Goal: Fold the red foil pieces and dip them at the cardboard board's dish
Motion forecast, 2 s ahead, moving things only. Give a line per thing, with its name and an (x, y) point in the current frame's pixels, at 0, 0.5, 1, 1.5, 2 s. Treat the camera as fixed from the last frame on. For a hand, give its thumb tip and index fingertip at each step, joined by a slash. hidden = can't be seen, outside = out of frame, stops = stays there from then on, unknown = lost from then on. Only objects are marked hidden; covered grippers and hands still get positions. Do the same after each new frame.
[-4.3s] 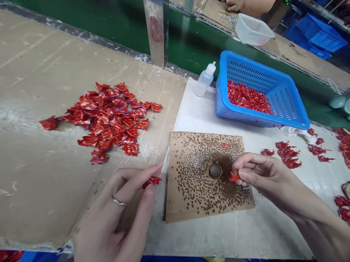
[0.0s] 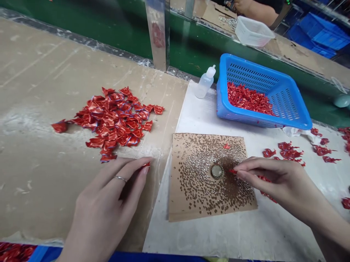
red foil piece with blue trim: (146, 165) (146, 173) (152, 171) (153, 170) hidden
small red foil piece: (233, 171) (219, 169) (225, 171) (239, 179) (234, 185)
left hand: (144, 171)/(149, 160) (143, 176)/(148, 167) (154, 171)/(161, 159) (147, 176)/(154, 162) unknown
right hand: (234, 172)/(233, 175) (224, 168)/(217, 167) (226, 169)/(223, 167) (239, 174)/(234, 174) (235, 184)/(234, 182)

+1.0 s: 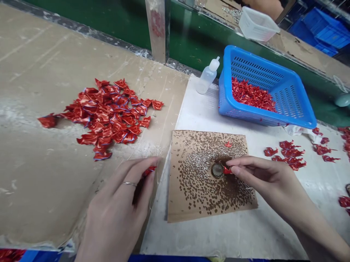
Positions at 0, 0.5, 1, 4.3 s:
small red foil piece: (227, 170) (243, 179) (237, 187) hidden
left hand: (152, 171)/(159, 158) (145, 175)/(152, 161) unknown
right hand: (228, 169)/(225, 166) (242, 174)/(236, 174) (239, 185)/(239, 184) (268, 169)/(257, 156)

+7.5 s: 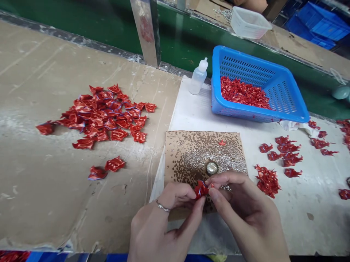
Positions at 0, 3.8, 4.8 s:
red foil piece with blue trim: (200, 190) (298, 184) (298, 184)
red foil piece with blue trim: (97, 173) hidden (188, 192)
small red foil piece: hidden (225, 173) (232, 183)
right hand: (211, 191)/(213, 186) (226, 167)/(226, 167) (236, 181)/(243, 180)

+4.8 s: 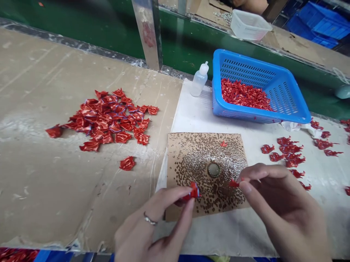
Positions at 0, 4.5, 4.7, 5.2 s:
red foil piece with blue trim: (191, 192) (286, 175) stops
red foil piece with blue trim: (127, 163) (187, 182) (206, 187) (200, 183)
small red foil piece: hidden (231, 180) (232, 189) (218, 170)
left hand: (182, 200)/(186, 193) (188, 192)/(190, 182) (200, 195)/(202, 192) (195, 191)/(197, 195)
right hand: (237, 182)/(245, 180) (233, 174)/(241, 179) (231, 187)/(243, 186) (222, 167)/(229, 170)

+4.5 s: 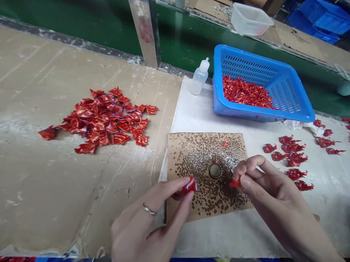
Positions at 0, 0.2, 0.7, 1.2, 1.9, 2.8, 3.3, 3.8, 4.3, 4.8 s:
red foil piece with blue trim: (189, 186) (208, 191) (201, 187) (210, 190) (209, 189) (212, 193) (234, 185) hidden hidden hidden
small red foil piece: (235, 183) (236, 192) (221, 171) (236, 192) (241, 172) (220, 192) (239, 185) hidden hidden hidden
red foil piece with blue trim: hidden hidden hidden hidden hidden hidden hidden hidden (135, 158) (132, 180)
red foil piece with blue trim: hidden hidden hidden hidden hidden hidden hidden (144, 138) (140, 144) (141, 169)
left hand: (190, 195)/(192, 185) (202, 198)/(204, 196) (197, 194)/(199, 199) (205, 197)/(208, 205) (202, 193)/(205, 203) (210, 201)/(213, 221) (219, 200)/(227, 199) (159, 166)/(153, 156) (143, 160)/(147, 147) (136, 185)/(134, 169)
right hand: (236, 176)/(245, 181) (234, 190)/(247, 189) (225, 168)/(232, 172) (234, 191)/(254, 192) (246, 172)/(260, 179) (228, 190)/(239, 202) (250, 182)/(264, 186) (285, 135)/(286, 136) (271, 173)/(263, 172) (267, 171)/(264, 170)

